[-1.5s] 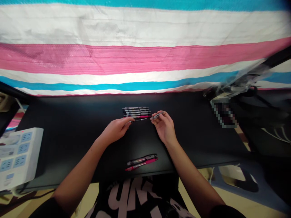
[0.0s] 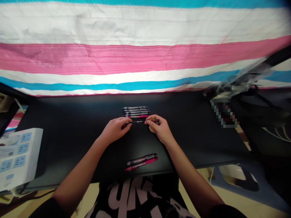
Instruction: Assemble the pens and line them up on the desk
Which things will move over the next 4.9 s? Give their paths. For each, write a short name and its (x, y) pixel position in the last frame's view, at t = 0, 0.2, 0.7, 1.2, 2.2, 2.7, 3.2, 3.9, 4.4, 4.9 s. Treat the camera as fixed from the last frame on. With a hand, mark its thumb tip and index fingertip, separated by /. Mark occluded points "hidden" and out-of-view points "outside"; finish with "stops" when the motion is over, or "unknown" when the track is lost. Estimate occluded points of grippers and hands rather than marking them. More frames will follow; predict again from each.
right hand: (147, 120)/(147, 120) (146, 121)/(148, 121) (145, 122)/(146, 121) (145, 121)/(145, 120) (146, 120)/(144, 120) (143, 123)/(144, 122) (144, 123)/(143, 121) (143, 124)/(141, 123) (150, 117)/(144, 117) (158, 114)/(149, 118)

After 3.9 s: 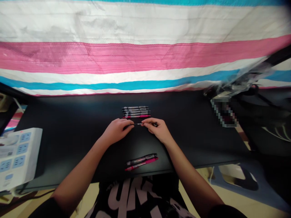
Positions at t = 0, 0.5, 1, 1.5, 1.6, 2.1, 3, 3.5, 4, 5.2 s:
gray pen grip section: (155, 124) (152, 123) (152, 119) (151, 120) (151, 120) (150, 121) hidden hidden hidden hidden
left hand: (133, 126)/(134, 126) (132, 125)/(133, 125) (131, 123)/(132, 123) (131, 123)/(132, 124) (131, 124)/(132, 124) (132, 125)/(133, 125) (135, 128)/(134, 128) (131, 122)/(133, 123) (129, 121)/(131, 116) (132, 126)/(135, 124)
right hand: (143, 123)/(141, 122) (150, 117)/(144, 117) (158, 114)/(149, 117) (156, 116)/(148, 118) (156, 116)/(147, 118) (155, 117)/(146, 119) (143, 125)/(138, 123) (147, 121)/(144, 120) (144, 123)/(146, 120) (142, 125)/(142, 122)

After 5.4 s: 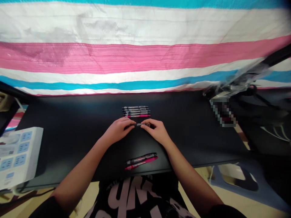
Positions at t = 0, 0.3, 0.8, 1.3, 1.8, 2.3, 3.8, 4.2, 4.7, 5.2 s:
black and clear gel pen: (138, 125) (138, 122) (137, 123) (137, 122) (137, 122) (134, 120) stops
left hand: (133, 126)/(136, 125) (132, 124)/(135, 123) (132, 124)/(135, 123) (131, 124)/(134, 122) (132, 121)/(131, 121) (120, 109)/(128, 117) (121, 110)/(126, 117) (121, 110)/(126, 117) (119, 110)/(127, 118) (121, 112)/(126, 119)
right hand: (141, 125)/(142, 126) (142, 125)/(142, 121) (143, 123)/(143, 126) (142, 123)/(142, 124) (145, 121)/(144, 127) (142, 125)/(143, 127) (143, 123)/(143, 126) (144, 123)/(143, 126) (144, 122)/(143, 126) (145, 121)/(145, 124)

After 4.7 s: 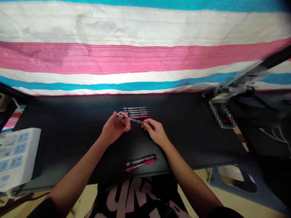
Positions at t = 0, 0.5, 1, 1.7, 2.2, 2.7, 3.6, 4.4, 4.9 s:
black gel pen with red refill: (141, 159) (141, 159) (141, 159) (141, 159) (141, 159) (141, 159) (141, 159) (139, 148) (137, 126)
left hand: (119, 111)/(126, 119) (121, 113)/(125, 120) (120, 112)/(124, 120) (125, 118)/(125, 113) (126, 122)/(126, 120) (127, 122)/(126, 121) (141, 147)/(135, 142) (143, 154)/(140, 148) (135, 128)/(137, 128)
right hand: (144, 124)/(143, 127) (145, 122)/(144, 126) (145, 122)/(144, 126) (150, 118)/(147, 125) (147, 121)/(147, 119) (148, 121)/(147, 120) (152, 117)/(151, 120) (151, 117)/(150, 119) (145, 122)/(144, 128)

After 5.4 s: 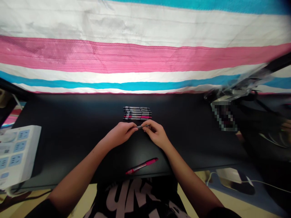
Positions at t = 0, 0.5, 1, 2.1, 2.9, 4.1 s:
right hand: (143, 127)/(142, 127) (143, 128)/(143, 124) (143, 127)/(142, 125) (160, 116)/(158, 116) (148, 124)/(150, 124) (152, 120)/(156, 121)

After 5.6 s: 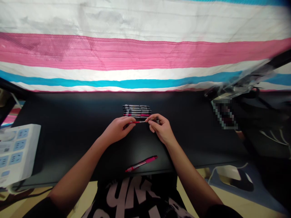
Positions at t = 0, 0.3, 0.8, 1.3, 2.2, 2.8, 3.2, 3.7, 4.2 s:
right hand: (148, 121)/(149, 119) (148, 121)/(150, 121) (148, 120)/(151, 120) (148, 120)/(150, 120) (148, 121)/(149, 120) (144, 123)/(145, 123) (141, 126)/(143, 125) (155, 116)/(150, 118) (158, 115)/(153, 116)

